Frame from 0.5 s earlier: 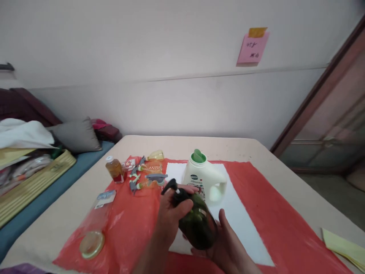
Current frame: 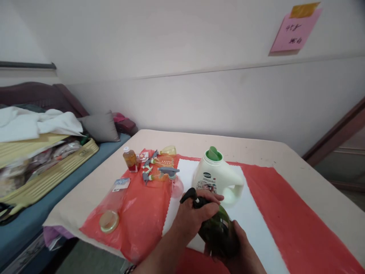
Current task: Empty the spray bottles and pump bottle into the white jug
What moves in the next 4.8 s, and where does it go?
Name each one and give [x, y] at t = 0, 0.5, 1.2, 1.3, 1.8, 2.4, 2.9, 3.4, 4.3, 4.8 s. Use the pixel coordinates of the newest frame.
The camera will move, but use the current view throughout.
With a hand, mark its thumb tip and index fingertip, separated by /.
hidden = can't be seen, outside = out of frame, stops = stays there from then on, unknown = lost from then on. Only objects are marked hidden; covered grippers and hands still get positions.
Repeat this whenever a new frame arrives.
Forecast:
dark green bottle: [220, 231] [212, 220] [212, 220] [211, 219] [209, 219] [213, 217] [211, 220] [247, 196] [234, 139] [225, 137]
black pump head with white tube: [193, 197] [178, 185] [178, 184] [179, 184] [181, 186] [179, 185] [176, 184] [158, 179] [161, 180] [157, 180]
left hand: [216, 205]/[219, 204] [198, 188]/[204, 191] [196, 184]/[203, 188] [196, 184]/[204, 188] [198, 187]/[203, 191] [195, 183]/[201, 187] [192, 180]/[196, 185] [157, 167]/[167, 172] [161, 168]/[169, 172] [158, 167]/[165, 171]

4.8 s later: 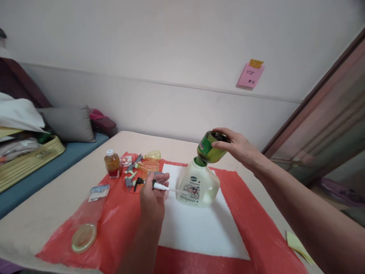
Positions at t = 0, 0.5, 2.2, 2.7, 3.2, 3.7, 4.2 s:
dark green bottle: [213, 147] [224, 160] [195, 219] [175, 214] [172, 212] [169, 213] [169, 213]
black pump head with white tube: [151, 184] [154, 184] [180, 189] [170, 189] [170, 198] stops
left hand: [153, 172]/[160, 176] [155, 173]/[163, 176] [195, 190]/[196, 192] [182, 190]/[181, 194] [182, 211]/[180, 196] [167, 218]/[165, 211] [170, 260]/[169, 247]
right hand: [212, 142]/[211, 132] [237, 159]/[237, 149] [211, 212]/[192, 215] [208, 211]/[197, 216] [207, 212]/[198, 218] [198, 223]/[197, 227] [196, 232]/[196, 228]

